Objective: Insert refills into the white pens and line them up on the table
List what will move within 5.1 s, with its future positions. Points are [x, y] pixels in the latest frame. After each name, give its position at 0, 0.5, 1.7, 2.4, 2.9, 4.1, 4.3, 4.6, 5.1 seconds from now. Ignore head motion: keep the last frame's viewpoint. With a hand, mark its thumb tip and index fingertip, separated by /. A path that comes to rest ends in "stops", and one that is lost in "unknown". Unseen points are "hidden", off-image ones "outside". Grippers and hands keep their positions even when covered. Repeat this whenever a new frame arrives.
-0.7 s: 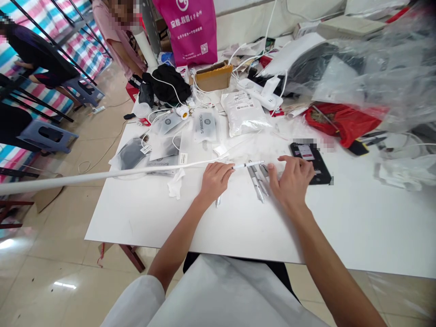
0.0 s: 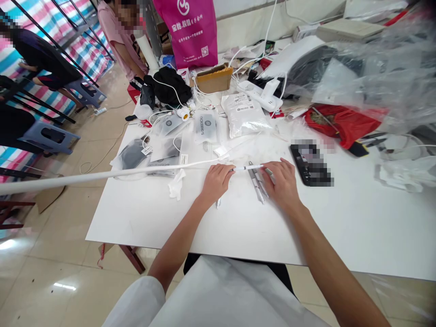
white pen with grey grip: [249, 167] [247, 167] [245, 164] [249, 167] [248, 172] [253, 173] [254, 174] [256, 173] [245, 162]
left hand: [233, 172]/[235, 170] [234, 172]/[236, 170] [233, 172]/[234, 169] [233, 172]/[235, 170] [235, 173]/[236, 172] [239, 175]/[237, 175] [241, 178]/[239, 177] [241, 177]/[239, 177] [234, 172]/[234, 171]
right hand: [262, 173]/[260, 169] [269, 168]/[282, 162] [261, 172]/[275, 163] [262, 170]/[268, 158] [260, 175]/[256, 172] [260, 177]/[259, 170] [262, 177]/[260, 169] [263, 174]/[266, 174] [266, 171]/[281, 165]

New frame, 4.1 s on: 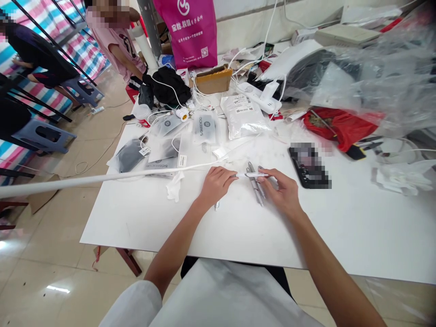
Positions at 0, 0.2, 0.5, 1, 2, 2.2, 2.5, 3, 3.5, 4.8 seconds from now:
white pen with grey grip: [252, 175] [254, 176] [255, 175] [244, 164] [249, 166] [252, 160] [257, 171] [259, 171] [247, 174] hidden
left hand: [238, 177]/[236, 176] [241, 180]/[239, 179] [241, 179]/[238, 179] [234, 174]/[234, 173] [243, 178]/[245, 183] [242, 178]/[240, 186] [227, 166]/[232, 172] [231, 169]/[233, 168] [236, 172]/[237, 171] [259, 188]/[253, 178]
right hand: [259, 179]/[259, 172] [262, 179]/[260, 172] [263, 176]/[265, 176] [266, 173]/[280, 167] [258, 159]/[247, 159] [268, 134]/[258, 146] [277, 137]/[279, 154] [278, 141]/[278, 158] [273, 173]/[257, 174] [288, 184]/[298, 180]

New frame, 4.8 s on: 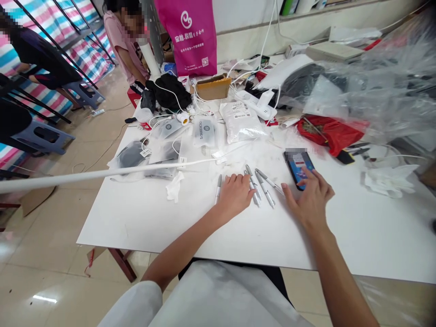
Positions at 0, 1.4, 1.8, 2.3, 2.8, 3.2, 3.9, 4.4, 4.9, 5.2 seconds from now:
white pen with grey grip: [251, 189] [250, 175] [247, 181] [252, 186] [254, 186] [241, 165] [262, 182] [251, 177] [246, 175] [245, 171]
left hand: [255, 190]/[250, 180] [248, 176]/[245, 176] [247, 184]/[244, 182] [245, 185]/[243, 192] [241, 184]/[241, 190] [240, 176]/[238, 179] [246, 183]/[249, 182] [239, 178]/[242, 181] [230, 170]/[228, 182] [236, 172]/[234, 176]
right hand: [283, 186]/[292, 182] [295, 185]/[305, 184] [249, 183]/[247, 182] [250, 190]/[248, 186] [254, 190]/[253, 187] [280, 189]/[296, 175] [286, 185]/[293, 179] [261, 175]/[258, 176] [254, 166]/[256, 182] [257, 170]/[254, 179]

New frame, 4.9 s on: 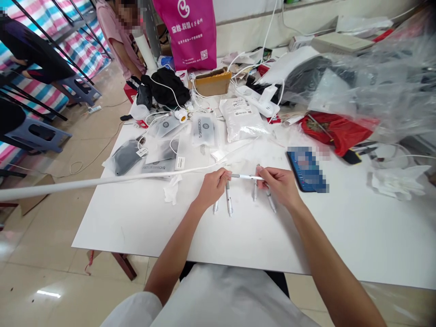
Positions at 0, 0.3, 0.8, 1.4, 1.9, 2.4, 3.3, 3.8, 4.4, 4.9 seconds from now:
white pen with grey grip: [248, 177] [246, 173] [246, 176] [244, 175] [247, 174] [258, 173] [255, 188] stops
left hand: [230, 171]/[229, 184] [237, 173]/[235, 177] [238, 176]/[238, 173] [232, 170]/[229, 173] [225, 164]/[223, 165] [220, 162]/[213, 158] [243, 178]/[241, 177] [239, 173]/[242, 175] stops
right hand: [257, 167]/[258, 184] [259, 171]/[255, 180] [259, 171]/[255, 178] [253, 178]/[245, 173] [251, 180]/[249, 173] [256, 177]/[253, 173] [248, 185]/[240, 181] [249, 185]/[244, 177] stops

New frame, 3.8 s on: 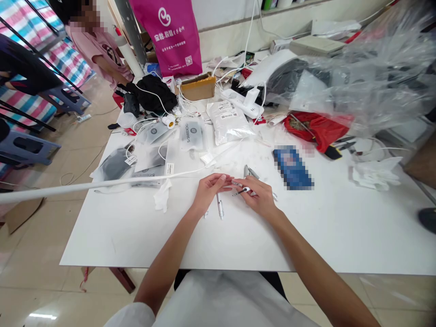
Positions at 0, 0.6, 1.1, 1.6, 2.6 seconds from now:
white pen with grey grip: [244, 190] [243, 190] [244, 190] [239, 186] [236, 175]
left hand: [226, 176]/[230, 178] [224, 174]/[227, 176] [225, 175]/[229, 177] [231, 185]/[236, 177] [223, 179]/[228, 172]
right hand: [238, 188]/[231, 181] [237, 187]/[232, 182] [237, 187]/[232, 182] [236, 187]/[233, 178] [246, 177]/[239, 175]

